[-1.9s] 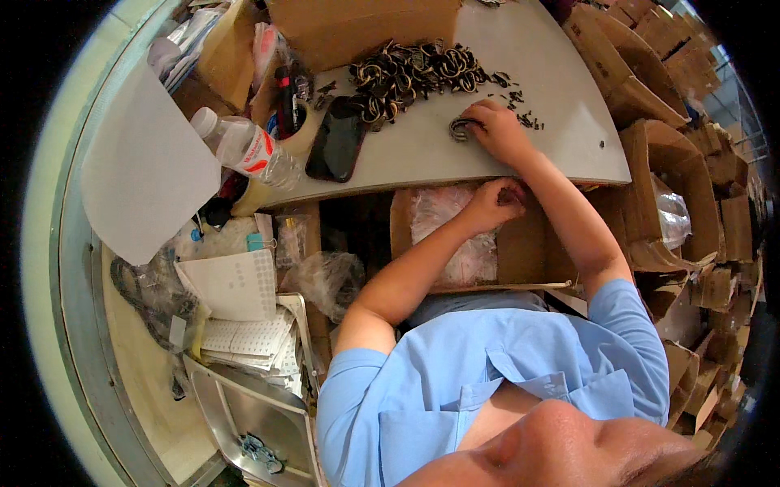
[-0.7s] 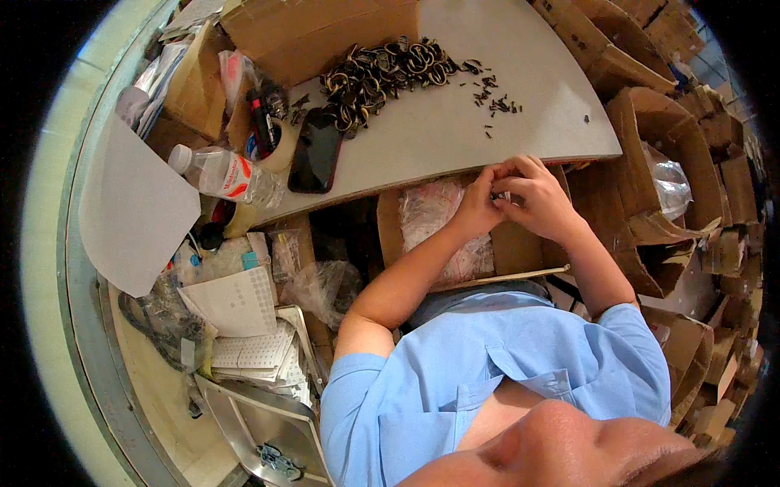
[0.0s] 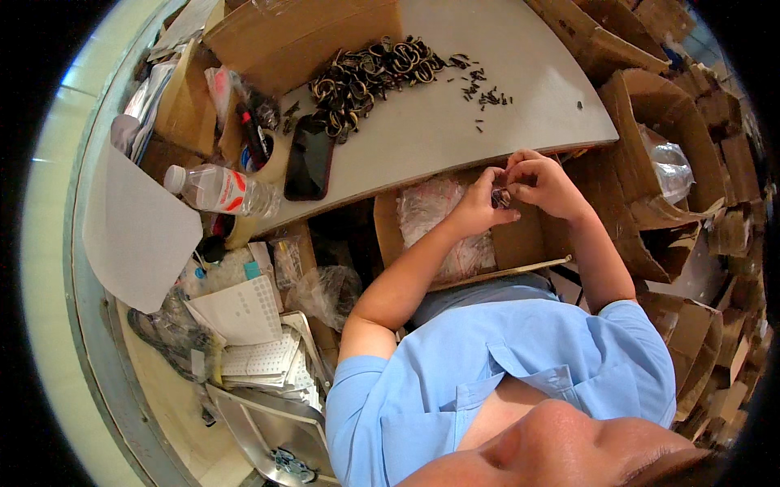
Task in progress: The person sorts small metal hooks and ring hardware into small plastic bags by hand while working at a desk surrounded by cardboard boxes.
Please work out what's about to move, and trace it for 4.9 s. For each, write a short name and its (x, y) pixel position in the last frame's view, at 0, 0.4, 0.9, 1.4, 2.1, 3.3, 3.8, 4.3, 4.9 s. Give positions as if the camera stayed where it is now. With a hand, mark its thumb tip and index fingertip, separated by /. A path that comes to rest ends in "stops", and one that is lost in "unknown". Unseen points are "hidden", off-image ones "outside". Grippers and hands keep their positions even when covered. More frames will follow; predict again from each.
small clear plastic bag: hidden hidden hidden hidden hidden hidden (503, 202) (513, 178) (505, 187)
left hand: (517, 216)/(508, 176) (521, 223)/(513, 172) (512, 213)/(512, 172) (501, 177)/(501, 183) (494, 168)/(495, 176) (484, 240)/(483, 236) (500, 188)/(491, 192) (504, 193)/(507, 196) (501, 190)/(506, 194)
right hand: (515, 193)/(513, 188) (512, 198)/(507, 188) (514, 200)/(511, 191) (508, 196)/(509, 194) (520, 190)/(524, 195) (504, 199)/(501, 195) (510, 207)/(510, 206) (508, 204)/(515, 201) (515, 198)/(513, 183)

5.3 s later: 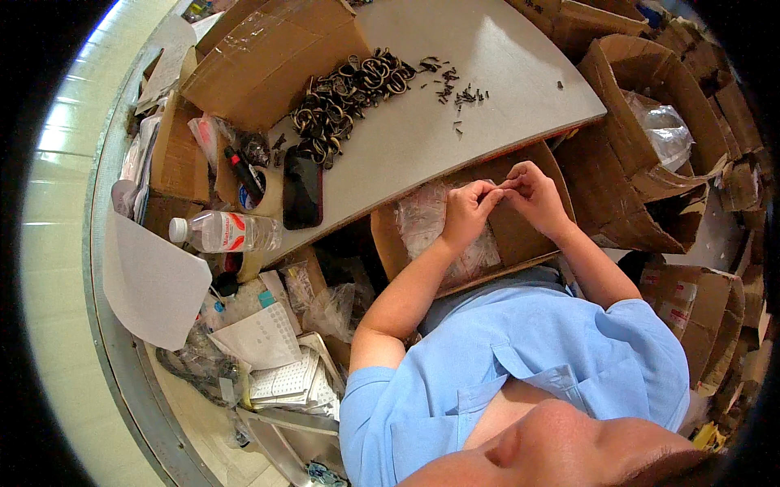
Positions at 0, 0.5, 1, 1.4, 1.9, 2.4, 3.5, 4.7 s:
left hand: (500, 190)/(496, 194) (501, 191)/(496, 196) (500, 193)/(503, 194) (495, 192)/(500, 191) (500, 191)/(500, 192) (499, 191)/(496, 195) (517, 207)/(496, 182) (506, 191)/(500, 176)
right hand: (507, 194)/(509, 176) (509, 192)/(513, 180) (509, 191)/(519, 180) (509, 186)/(519, 179) (508, 193)/(516, 180) (513, 195)/(508, 190) (539, 211)/(518, 208) (451, 123)/(445, 118)

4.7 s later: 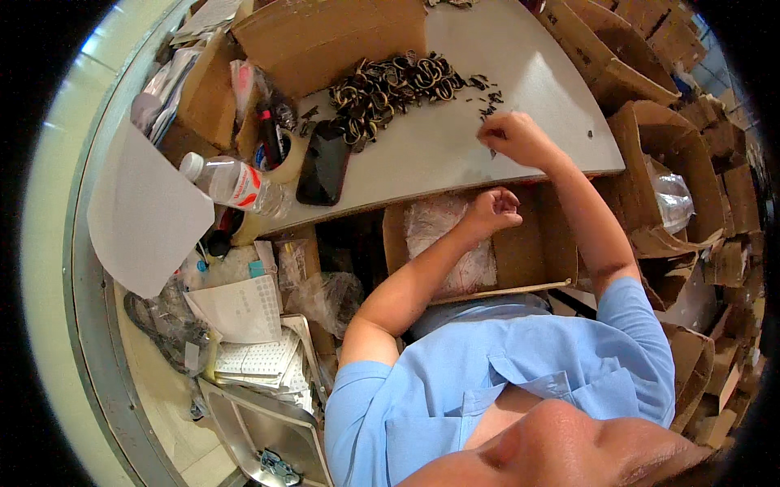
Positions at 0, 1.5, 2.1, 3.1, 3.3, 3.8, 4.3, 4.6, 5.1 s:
small bunch of bronze hooks: hidden (486, 139) (506, 207) (513, 217) hidden hidden hidden hidden hidden
small clear plastic bag: hidden hidden hidden hidden hidden hidden (487, 239) (494, 233) (503, 215)
left hand: (519, 218)/(515, 203) (515, 213)/(510, 194) (511, 235)/(515, 191) (497, 192)/(503, 200) (505, 247)/(504, 231) (472, 268)/(487, 258) (486, 244)/(484, 242) (490, 234)/(490, 229) (507, 221)/(502, 224)
right hand: (486, 142)/(482, 136) (502, 134)/(498, 131) (516, 233)/(509, 226) (520, 203)/(529, 206) (487, 36)/(479, 38) (472, 183)/(470, 180) (510, 234)/(510, 229) (506, 236)/(504, 230) (513, 223)/(517, 218)

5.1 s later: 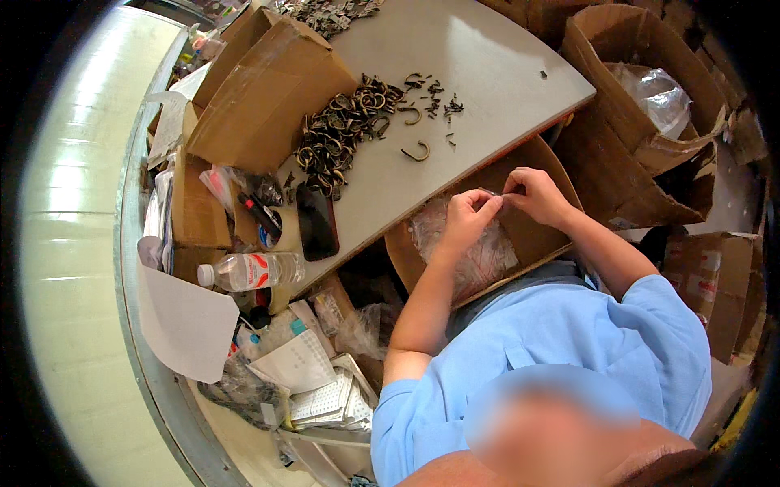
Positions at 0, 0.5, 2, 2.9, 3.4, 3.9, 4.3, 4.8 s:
left hand: (499, 201)/(498, 204) (490, 193)/(496, 192) (488, 194)/(493, 191) (496, 197)/(496, 199) (485, 191)/(491, 197) (475, 178)/(489, 198) (514, 200)/(486, 180) (513, 202)/(499, 189)
right hand: (507, 200)/(510, 193) (503, 204)/(509, 195) (503, 202)/(507, 194) (506, 200)/(504, 188) (512, 207)/(504, 201) (523, 222)/(516, 216) (541, 208)/(521, 204) (470, 121)/(458, 109)

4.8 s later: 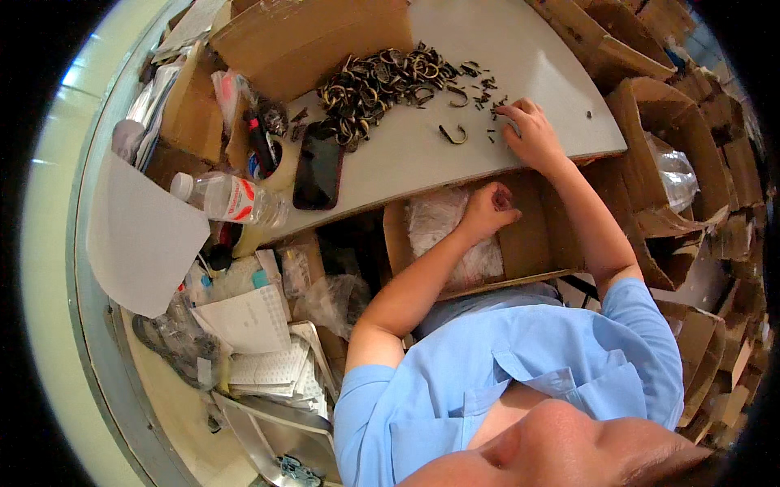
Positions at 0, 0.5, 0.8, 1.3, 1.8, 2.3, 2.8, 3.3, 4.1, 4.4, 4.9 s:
small clear plastic bag: (502, 200) (500, 196) (496, 192) (498, 192) (501, 193) (499, 191) (508, 198) (521, 205) (522, 174) hidden hidden
bronze J-shaped hook: (453, 136) (453, 136) (453, 136) (453, 136) (453, 136) (468, 149) (508, 197) (521, 209) (523, 180) hidden hidden
bronze J-shaped hook: (458, 96) (458, 96) (458, 96) (459, 99) (471, 123) (467, 146) (508, 197) (521, 209) (523, 180) hidden hidden
few small dark screws: (492, 134) (492, 134) (492, 157) hidden hidden hidden hidden hidden hidden hidden hidden
left hand: (519, 216)/(508, 199) (519, 212)/(508, 197) (516, 206)/(510, 193) (516, 207)/(508, 194) (519, 209)/(511, 195) (519, 207)/(511, 192) (519, 218)/(518, 188) (514, 194)/(513, 191) (499, 187)/(499, 193) (473, 228)/(472, 194) (489, 194)/(492, 201)
right hand: (510, 127)/(502, 112) (493, 138)/(495, 125) (496, 158)/(498, 151) (457, 87)/(458, 80) (460, 111)/(468, 103) (470, 147)/(467, 136) (518, 214)/(510, 207) (531, 197)/(531, 188) (511, 150)/(518, 148) outside (507, 197)/(506, 191)

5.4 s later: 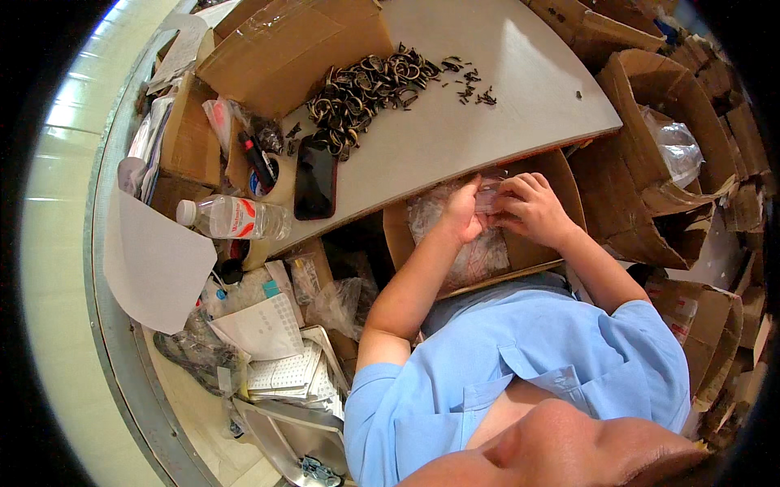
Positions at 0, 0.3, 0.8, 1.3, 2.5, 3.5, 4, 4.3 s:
small clear plastic bag: (489, 197) (491, 199) (500, 182) (504, 185) (503, 192) (504, 202) (500, 196) (500, 195)
left hand: (478, 175)/(500, 180) (478, 173)/(499, 178) (504, 191)/(509, 191) (508, 195)/(507, 193) (502, 199)/(494, 203) (522, 220)/(512, 197) (518, 208)/(505, 192) (517, 206)/(504, 192)
right hand: (506, 216)/(502, 205) (508, 212)/(507, 204) (513, 196)/(518, 191) (516, 192)/(521, 173) (520, 202)/(513, 194) (518, 191)/(512, 186) (494, 103)/(497, 97) (496, 106)/(496, 97)

